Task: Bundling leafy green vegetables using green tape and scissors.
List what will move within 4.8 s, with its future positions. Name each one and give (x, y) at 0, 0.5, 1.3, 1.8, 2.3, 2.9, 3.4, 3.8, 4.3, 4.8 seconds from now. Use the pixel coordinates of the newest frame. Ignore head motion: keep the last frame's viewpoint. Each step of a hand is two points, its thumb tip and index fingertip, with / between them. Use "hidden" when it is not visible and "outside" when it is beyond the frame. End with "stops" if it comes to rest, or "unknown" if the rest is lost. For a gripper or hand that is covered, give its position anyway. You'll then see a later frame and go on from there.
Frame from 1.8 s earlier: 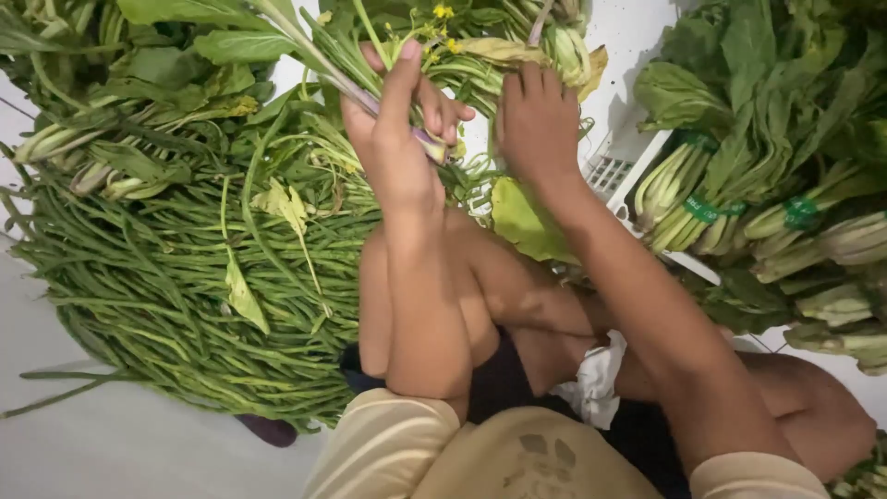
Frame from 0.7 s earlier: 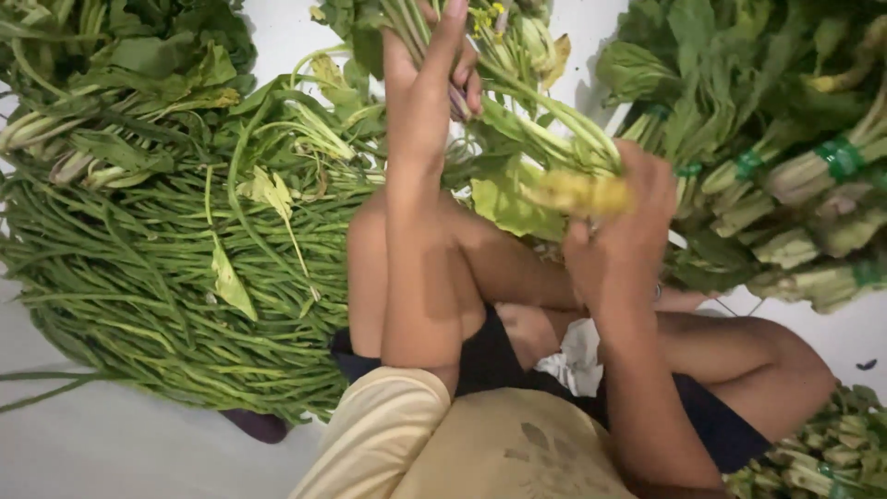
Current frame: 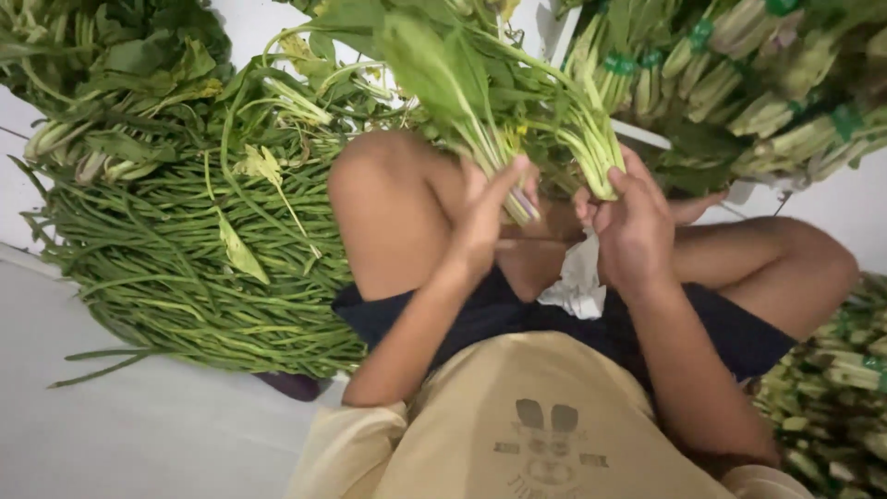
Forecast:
leafy greens with purple-tinged stems: (457, 104) (485, 176) (562, 300) (596, 297) (441, 120) (493, 111) (422, 49) (395, 44) stops
leafy greens with pale green stems: (575, 118) (541, 226) (626, 368) (599, 326) (520, 185) (527, 162) (547, 144) (523, 179) stops
left hand: (515, 157)/(502, 151) (568, 275)/(516, 214) (621, 447)/(594, 333) (624, 429)/(579, 312) (539, 210)/(515, 194) (566, 184)/(531, 170) (487, 110)/(396, 87) (542, 206)/(548, 201) (546, 199)/(558, 207) (542, 203)/(556, 205)
right hand: (614, 173)/(599, 136) (526, 322)/(553, 254) (683, 405)/(631, 389) (585, 356)/(607, 309) (544, 223)/(566, 165) (556, 218)/(542, 210) (587, 219)/(566, 220) (553, 270)/(555, 254) (604, 248)/(613, 242) (616, 244)/(618, 242)

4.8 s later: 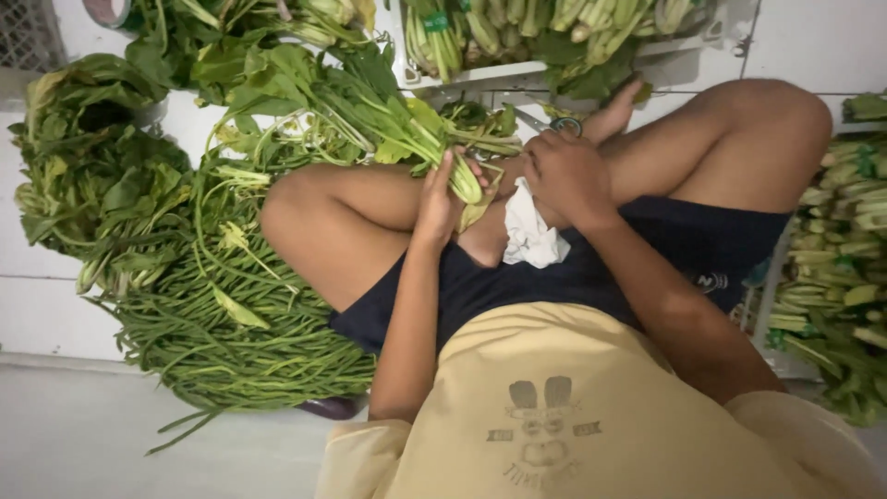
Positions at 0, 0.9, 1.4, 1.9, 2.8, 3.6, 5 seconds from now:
leafy greens with pale green stems: (423, 139) (424, 144) (430, 139) (423, 135) (445, 182) (441, 282) (463, 288)
roll of green printed tape: hidden hidden hidden hidden (541, 201) (532, 300) (549, 319)
scissors with black and blue handles: (552, 128) (530, 138) (533, 158) stops
left hand: (444, 154)/(463, 150) (429, 157)/(461, 148) (467, 166)/(483, 157) (462, 147)/(473, 155) (519, 234)/(502, 216) (521, 338)/(472, 296) (500, 343)/(494, 298)
right hand: (524, 159)/(529, 156) (528, 159)/(530, 146) (592, 88)/(602, 108) (550, 103)/(587, 107) (565, 210)/(555, 201) (546, 339)/(588, 265) (548, 351)/(553, 305)

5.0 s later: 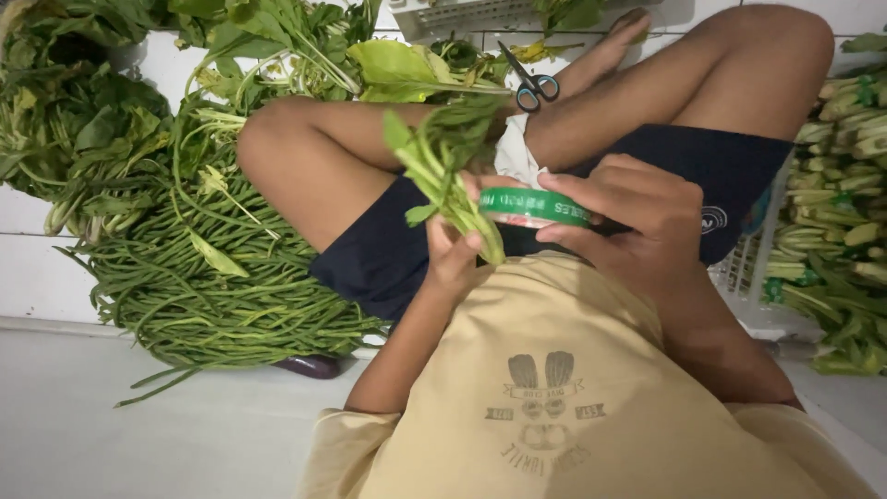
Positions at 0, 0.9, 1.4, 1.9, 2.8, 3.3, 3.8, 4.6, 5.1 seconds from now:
leafy greens with pale green stems: (443, 180) (432, 174) (442, 175) (448, 180) (443, 171) (440, 170) (433, 196) (419, 180) (435, 184)
roll of green printed tape: (538, 207) (519, 209) (542, 196) (540, 185) (518, 185) (515, 182) (552, 189) (518, 202) (538, 228)
left hand: (484, 239)/(479, 195) (494, 175)/(490, 194) (502, 200)/(505, 203) (520, 237)/(500, 211) (489, 210)/(498, 184) (484, 222)/(482, 186) (518, 243)/(490, 241) (467, 197)/(465, 189) (523, 232)/(491, 218)
right hand: (535, 238)/(542, 180) (542, 252)/(548, 216) (537, 251)/(583, 169) (558, 220)/(578, 135) (512, 251)/(560, 184) (507, 240)/(536, 174) (597, 196)/(575, 131) (542, 228)/(567, 202) (540, 270)/(568, 252)

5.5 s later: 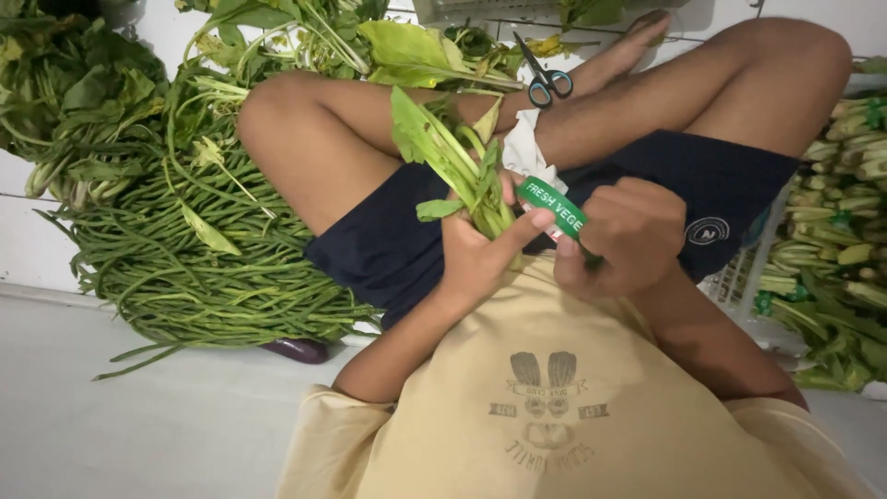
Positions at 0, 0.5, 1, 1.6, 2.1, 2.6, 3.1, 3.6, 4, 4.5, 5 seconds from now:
leafy greens with pale green stems: (460, 173) (466, 166) (464, 162) (456, 133) (420, 114) (406, 44) (421, 24) (417, 40) (421, 37) (424, 19) (420, 62)
roll of green printed tape: (557, 218) (566, 216) (566, 207) (564, 217) (512, 177) (515, 97) (526, 84) (506, 60) (545, 6) (517, 69) (525, 79)
left hand: (549, 216)/(508, 204) (555, 206)/(517, 196) (556, 200)/(524, 177) (561, 190)/(519, 196) (476, 151)/(443, 139) (476, 86)/(445, 72) (499, 78)/(459, 60) (454, 51)/(436, 49) (406, 50)/(435, 19) (488, 7)/outside (504, 61)/(491, 12)
right hand: (557, 243)/(606, 255) (564, 234)/(582, 219) (562, 220)/(594, 230) (570, 199)/(578, 197) (542, 158)/(513, 146) (529, 46)/(514, 36) (551, 62)/(554, 30) outside outside outside outside

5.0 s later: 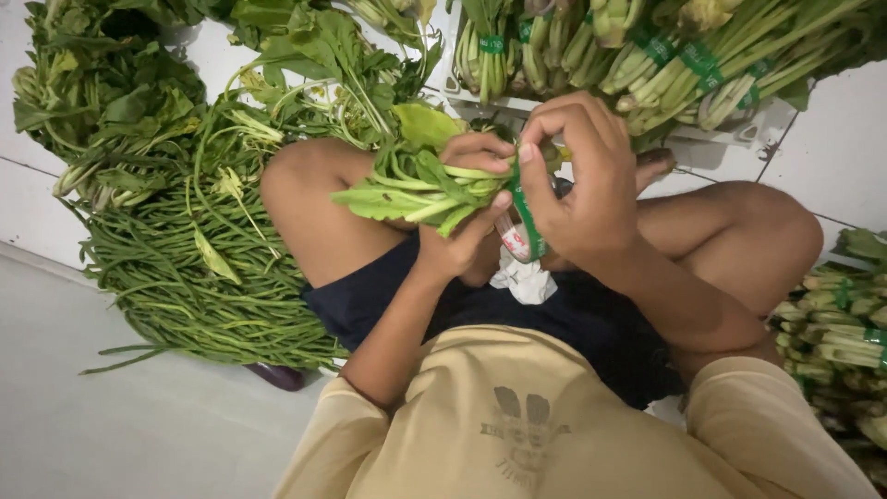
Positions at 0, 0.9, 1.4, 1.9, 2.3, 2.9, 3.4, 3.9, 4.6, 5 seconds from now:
leafy greens with pale green stems: (443, 187) (446, 211) (449, 202) (428, 189) (435, 166) (453, 144) (471, 149) (451, 137) (417, 158) (435, 158)
roll of green printed tape: (523, 225) (537, 271) (524, 265) (505, 251) (485, 237) (476, 201) (476, 200) (451, 189) (449, 135) (486, 149)
left hand: (509, 199)/(505, 167) (519, 234)/(512, 204) (513, 222)/(503, 182) (489, 204)/(477, 167) (483, 182)/(481, 142) (496, 219)/(478, 165) (485, 187)/(481, 196) (454, 188)/(461, 195) (433, 175)/(436, 183) (461, 179)/(453, 172)
right hand: (527, 156)/(529, 146) (508, 181)/(519, 147) (515, 173)/(511, 141) (508, 192)/(480, 167) (500, 178)/(474, 157) (510, 162)/(494, 150) (522, 149)/(505, 146) (484, 182)/(481, 157) (466, 180)/(467, 156) (468, 169)/(497, 122)

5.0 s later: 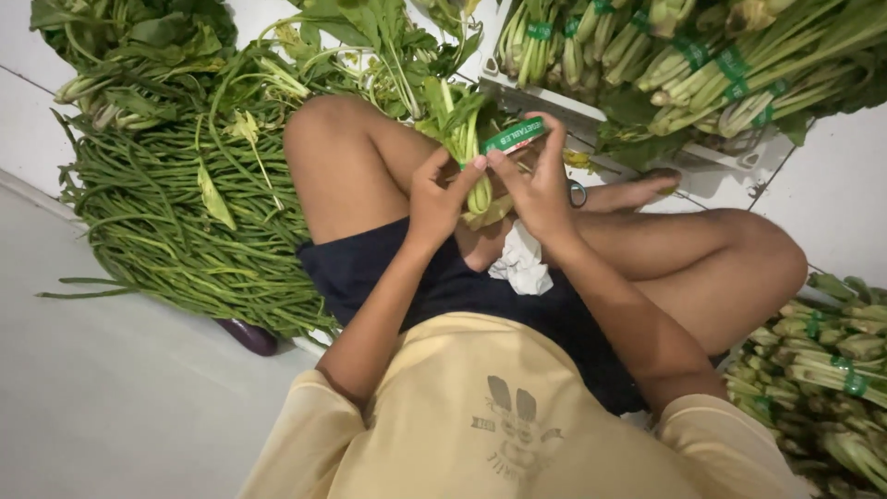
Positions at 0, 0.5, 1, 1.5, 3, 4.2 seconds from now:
leafy greens with pale green stems: (462, 139) (461, 140) (460, 138) (471, 132) (470, 118) (488, 132)
roll of green printed tape: (514, 139) (539, 137) (547, 130) (533, 134) (516, 145) (533, 160)
scissors with black and blue handles: (570, 184) hidden hidden hidden (573, 167) (540, 233)
left hand: (483, 164)/(475, 157) (478, 162)/(475, 143) (456, 147)/(481, 140) (475, 148)/(485, 133) (489, 146)/(478, 147) (497, 168)/(489, 158)
right hand: (493, 154)/(530, 115) (544, 159)/(552, 105) (564, 137)/(552, 105) (547, 148)/(538, 106) (572, 179)/(580, 171) (529, 264)/(529, 246)

